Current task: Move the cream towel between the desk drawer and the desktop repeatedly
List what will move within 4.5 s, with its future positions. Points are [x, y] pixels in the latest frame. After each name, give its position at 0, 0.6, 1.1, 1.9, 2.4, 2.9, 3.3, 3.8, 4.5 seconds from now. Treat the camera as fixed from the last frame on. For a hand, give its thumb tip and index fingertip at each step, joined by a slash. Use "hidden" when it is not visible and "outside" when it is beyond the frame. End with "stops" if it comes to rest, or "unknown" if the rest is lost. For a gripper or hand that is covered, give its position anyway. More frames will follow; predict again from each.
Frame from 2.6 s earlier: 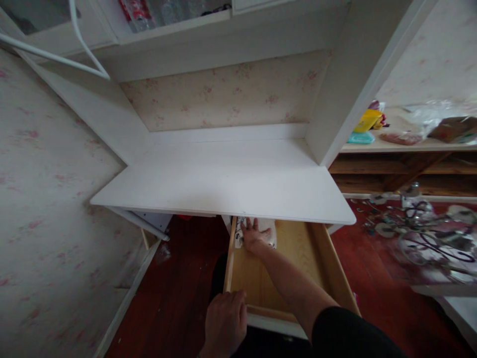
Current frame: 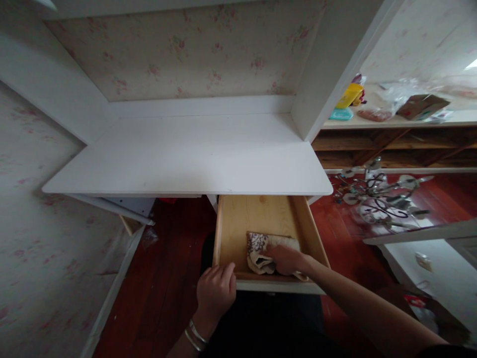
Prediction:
cream towel with brown pattern: [272, 253] [244, 245] [242, 212] [276, 210] [261, 227] [242, 247] [242, 215] [246, 208] [273, 237]
right hand: [280, 266]/[260, 256] [240, 270]/[229, 248] [234, 218]/[227, 209] [277, 221]/[267, 203] unknown

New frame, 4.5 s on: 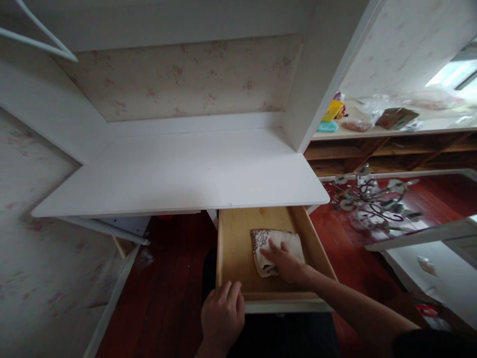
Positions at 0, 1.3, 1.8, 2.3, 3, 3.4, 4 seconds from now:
cream towel with brown pattern: [276, 251] [238, 257] [228, 253] [227, 231] [238, 219] [245, 212] [279, 214]
left hand: [234, 291]/[240, 286] [227, 303]/[233, 300] [227, 300]/[234, 304] [231, 300]/[235, 306] [231, 294]/[237, 292] [230, 292]/[236, 294] [231, 295]/[236, 299]
right hand: [278, 271]/[259, 256] [240, 257]/[236, 250] [228, 253]/[228, 248] [225, 227]/[223, 219] [231, 213]/[230, 211] [242, 197]/[239, 194] [274, 206]/[274, 200]

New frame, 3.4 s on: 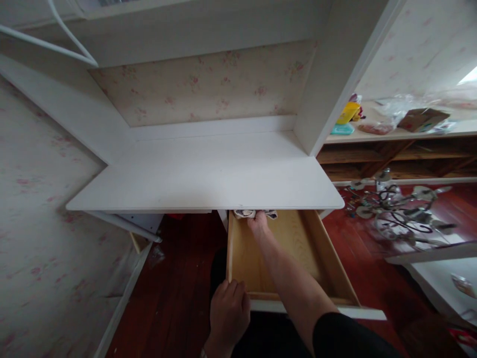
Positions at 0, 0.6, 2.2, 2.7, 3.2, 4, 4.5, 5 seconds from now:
cream towel with brown pattern: [255, 214] [289, 217] [314, 288] [278, 295] [259, 266] [236, 230] [255, 286] [326, 293]
left hand: [240, 291]/[246, 294] [241, 294]/[246, 299] [242, 297]/[248, 293] [229, 294]/[237, 289] [215, 286]/[218, 281] [212, 292]/[218, 286] [220, 282]/[223, 279] [236, 282]/[238, 277]
right hand: [252, 199]/[249, 196] [284, 210]/[284, 203] [328, 294]/[310, 295] [284, 300]/[270, 303] unknown

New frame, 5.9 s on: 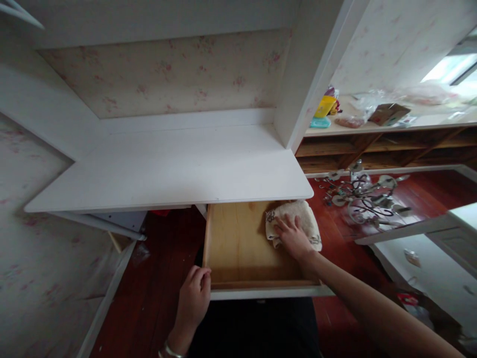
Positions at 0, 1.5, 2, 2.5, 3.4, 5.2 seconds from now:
cream towel with brown pattern: [293, 225] [292, 218] [297, 231] [301, 241] [272, 213] hidden
wooden drawer with white front: [255, 249] [258, 248] [253, 225] [249, 211] stops
left hand: [208, 272]/[211, 273] [220, 298]/[224, 284] [221, 245]/[227, 229] [223, 205]/[229, 193] [186, 184]/[183, 179] [185, 184]/[183, 178]
right hand: [284, 234]/[274, 227] [316, 224]/[304, 204] unknown

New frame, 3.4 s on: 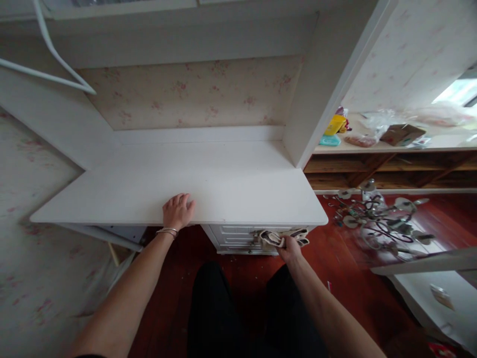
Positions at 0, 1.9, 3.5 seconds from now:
cream towel with brown pattern: [282, 238] hidden [230, 180]

